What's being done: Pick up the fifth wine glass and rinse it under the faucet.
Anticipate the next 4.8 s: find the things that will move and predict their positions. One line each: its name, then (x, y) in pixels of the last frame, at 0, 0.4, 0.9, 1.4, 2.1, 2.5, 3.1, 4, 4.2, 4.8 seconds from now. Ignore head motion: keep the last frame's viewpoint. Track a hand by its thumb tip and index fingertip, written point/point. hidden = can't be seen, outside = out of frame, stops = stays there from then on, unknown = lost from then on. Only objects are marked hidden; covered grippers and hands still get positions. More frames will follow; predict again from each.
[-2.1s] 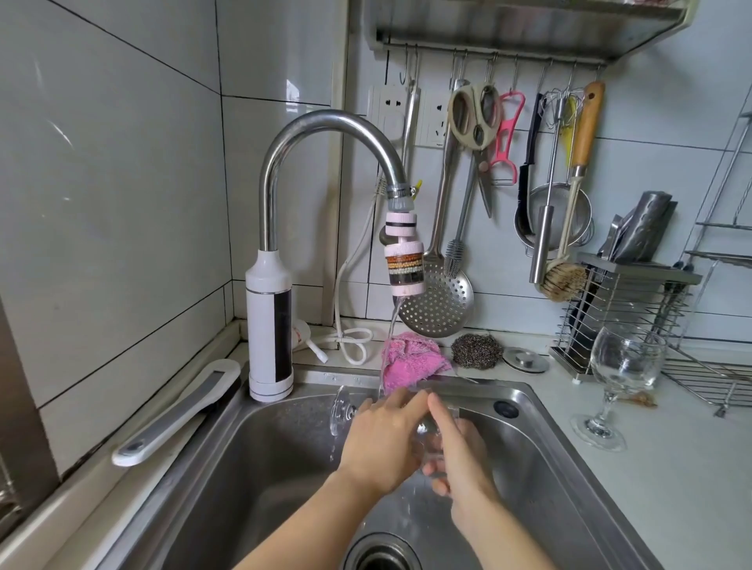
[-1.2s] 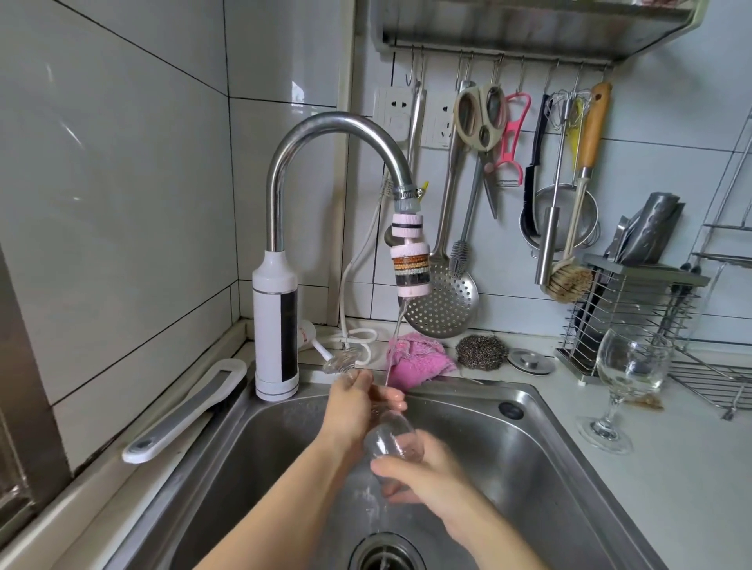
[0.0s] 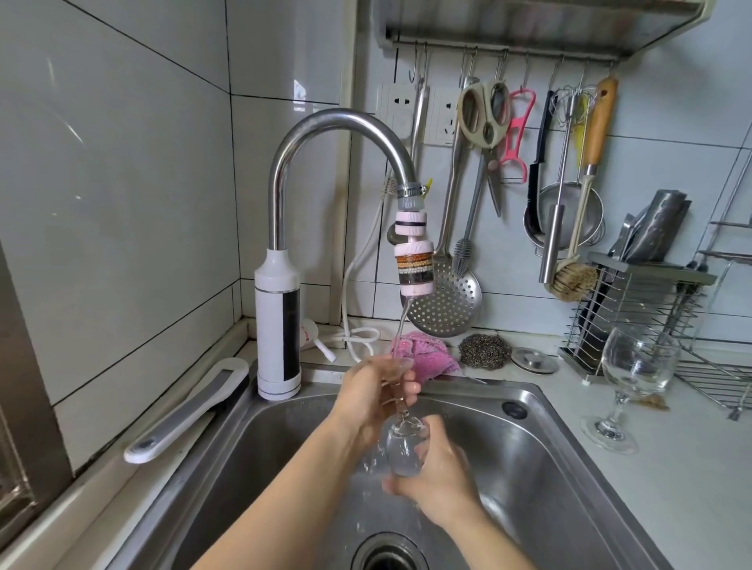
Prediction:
clear stemmed wine glass: (403, 428) (405, 426) (403, 427) (397, 429) (404, 431) (432, 439) outside hidden hidden outside
left hand: (403, 367)/(404, 365) (393, 363)/(410, 367) (399, 366)/(402, 363) (339, 374)/(343, 370) (389, 367)/(390, 371) (404, 366)/(409, 383) (557, 458)/(602, 489) outside outside outside
right hand: (378, 485)/(413, 435) (382, 484)/(415, 429) (380, 486)/(413, 431) (378, 488)/(413, 442) (383, 493)/(414, 445) (424, 505)/(457, 444) outside outside outside outside

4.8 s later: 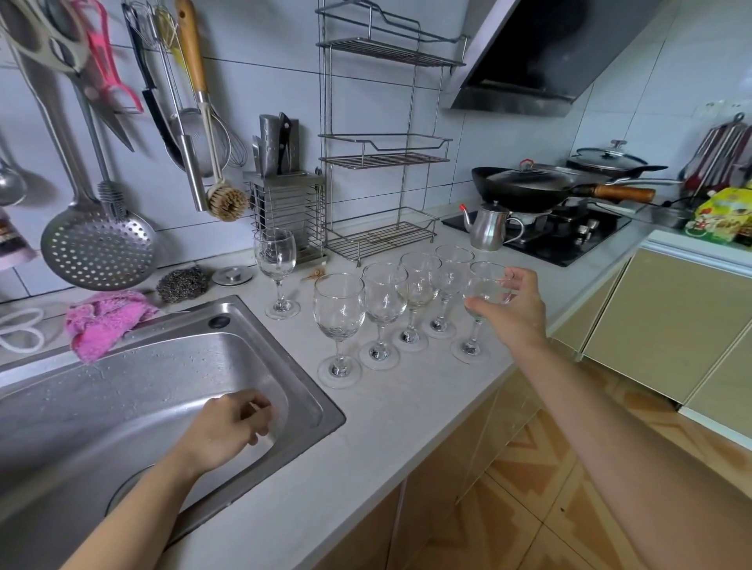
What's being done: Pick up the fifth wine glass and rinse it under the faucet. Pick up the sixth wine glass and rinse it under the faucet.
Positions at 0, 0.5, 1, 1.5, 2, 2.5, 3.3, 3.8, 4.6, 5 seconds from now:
clear stemmed wine glass: (483, 306) (457, 316) (457, 316) (457, 316) (457, 316) (457, 316) hidden hidden hidden hidden
clear stemmed wine glass: (277, 269) (277, 269) (277, 269) (277, 267) (244, 246) (122, 365) (112, 394) (109, 397) (96, 367) (113, 357)
left hand: (269, 412)/(271, 418) (267, 412)/(265, 418) (249, 404)/(246, 413) (246, 396)/(237, 407) (244, 390)/(238, 395) (145, 377)/(105, 353) outside outside (80, 350)/(83, 377) (76, 344)/(91, 358)
right hand: (465, 298)/(503, 270) (472, 263)/(502, 241) (306, 221)/(318, 201) (255, 260)/(270, 218) (223, 241)/(227, 200) (80, 367)/(103, 297) (58, 410)/(114, 356) (55, 411)/(112, 356) (49, 395)/(95, 333) (57, 391)/(109, 350)

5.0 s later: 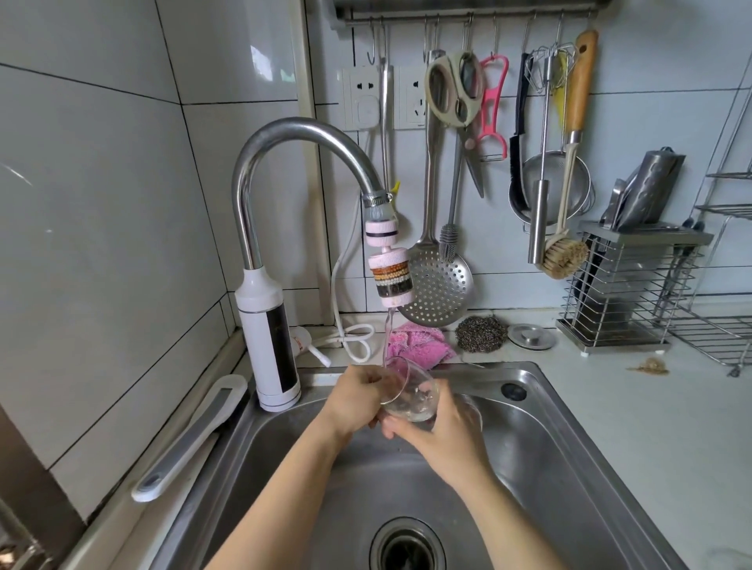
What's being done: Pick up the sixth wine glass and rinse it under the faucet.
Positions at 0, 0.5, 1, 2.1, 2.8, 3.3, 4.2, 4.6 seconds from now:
left hand: (401, 378)/(407, 396) (393, 405)/(395, 414) (394, 399)/(402, 412) (415, 412)/(400, 398) (410, 411)/(406, 406) (395, 408)/(389, 403) (414, 410)/(418, 413) (415, 406)/(420, 410)
right hand: (384, 424)/(420, 392) (383, 425)/(417, 365) (391, 421)/(421, 387) (426, 410)/(433, 391) (417, 410)/(427, 410) (420, 412)/(425, 422) (419, 416)/(421, 414) (421, 417)/(420, 412)

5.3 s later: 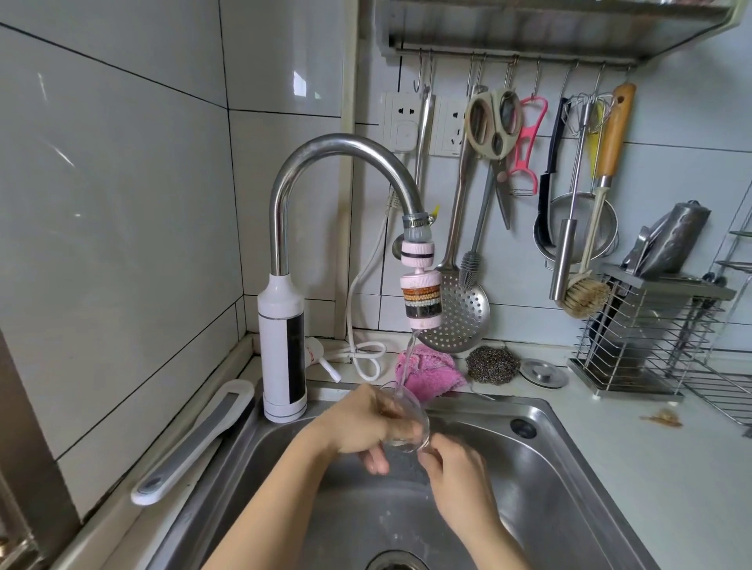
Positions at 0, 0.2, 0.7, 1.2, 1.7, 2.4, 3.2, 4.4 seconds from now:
clear stemmed wine glass: (412, 431) (422, 436) (423, 429) (422, 436) (419, 439) (434, 425) (422, 440) (422, 438)
left hand: (417, 432)/(418, 435) (420, 445)/(429, 443) (412, 441)/(419, 432) (420, 429)/(421, 429) (424, 429)/(430, 431) (405, 389)/(398, 391) (390, 423)/(397, 443) (386, 432)/(401, 446)
right hand: (423, 455)/(421, 453) (425, 458)/(426, 453) (421, 439)/(426, 431) (419, 453)/(436, 459) (406, 454)/(421, 465) (430, 437)/(443, 447) (426, 454)/(440, 461) (425, 455)/(436, 453)

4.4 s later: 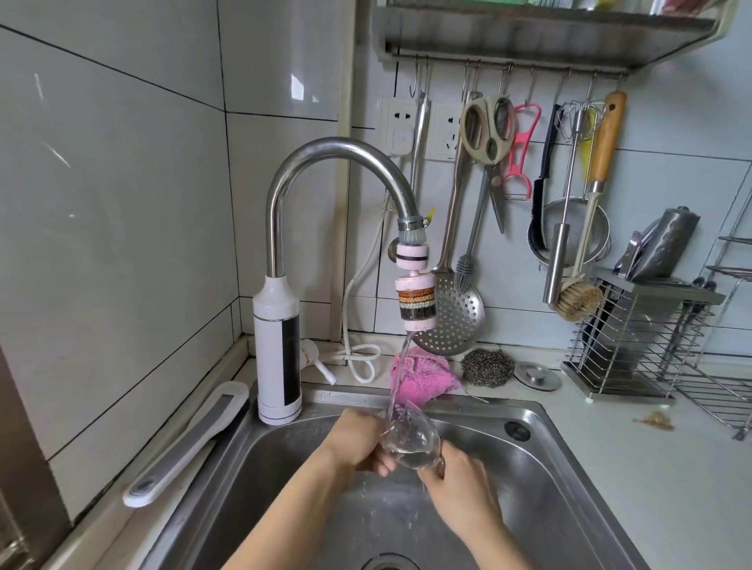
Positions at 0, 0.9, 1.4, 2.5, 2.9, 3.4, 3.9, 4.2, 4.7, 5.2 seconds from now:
clear stemmed wine glass: (416, 441) (409, 446) (414, 443) (395, 447) (399, 448) (393, 448) (397, 445) (393, 447) (391, 435) (400, 445)
left hand: (380, 434)/(396, 448) (378, 431)/(396, 436) (404, 415)/(406, 422) (418, 401)/(387, 395) (404, 393)/(386, 401) (407, 395)/(370, 387) (426, 406)/(387, 378) (398, 395)/(378, 382) (418, 404)/(382, 373) (429, 412)/(402, 394)
right hand: (419, 457)/(430, 455) (407, 470)/(424, 466) (412, 464)/(425, 458) (393, 472)/(385, 491) (395, 473)/(389, 498) (389, 468)/(379, 490) (400, 442)/(378, 478) (392, 447)/(375, 493) (388, 483)/(379, 488) (389, 496)/(384, 497)

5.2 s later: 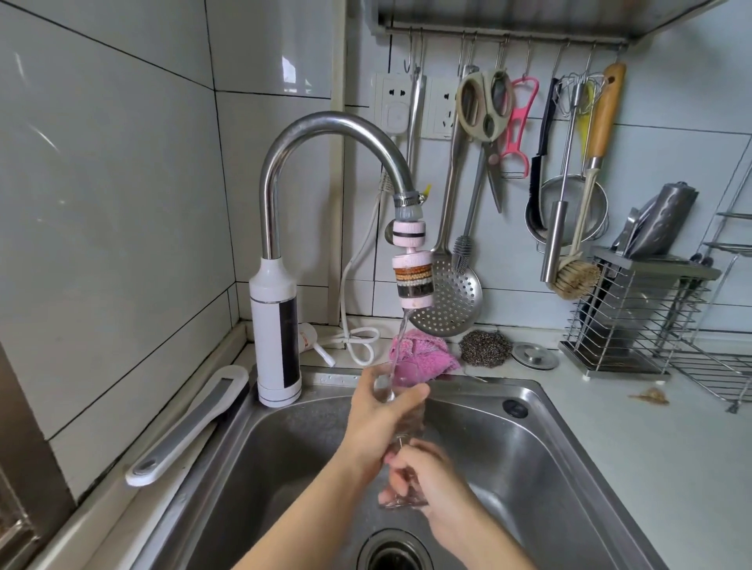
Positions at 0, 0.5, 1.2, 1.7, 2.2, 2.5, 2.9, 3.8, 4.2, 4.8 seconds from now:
clear stemmed wine glass: (399, 423) (393, 426) (412, 409) (436, 415) (425, 406) (407, 410) (396, 426) (391, 439) (393, 439) (398, 441)
left hand: (428, 390)/(401, 374) (419, 380)/(387, 376) (448, 408)/(423, 394) (454, 437)/(448, 379) (406, 428)/(424, 361) (395, 379)/(415, 397) (384, 384)/(401, 395) (394, 395)/(400, 409) (407, 392)/(400, 393) (403, 376)/(403, 377)
right hand: (390, 472)/(385, 473) (391, 464)/(382, 470) (411, 434)/(392, 455) (503, 408)/(448, 415) (430, 399)/(426, 397) (409, 418)/(406, 409) (375, 461)/(401, 426) (368, 490)/(388, 437) (369, 486)/(397, 440) (385, 486)/(397, 404)

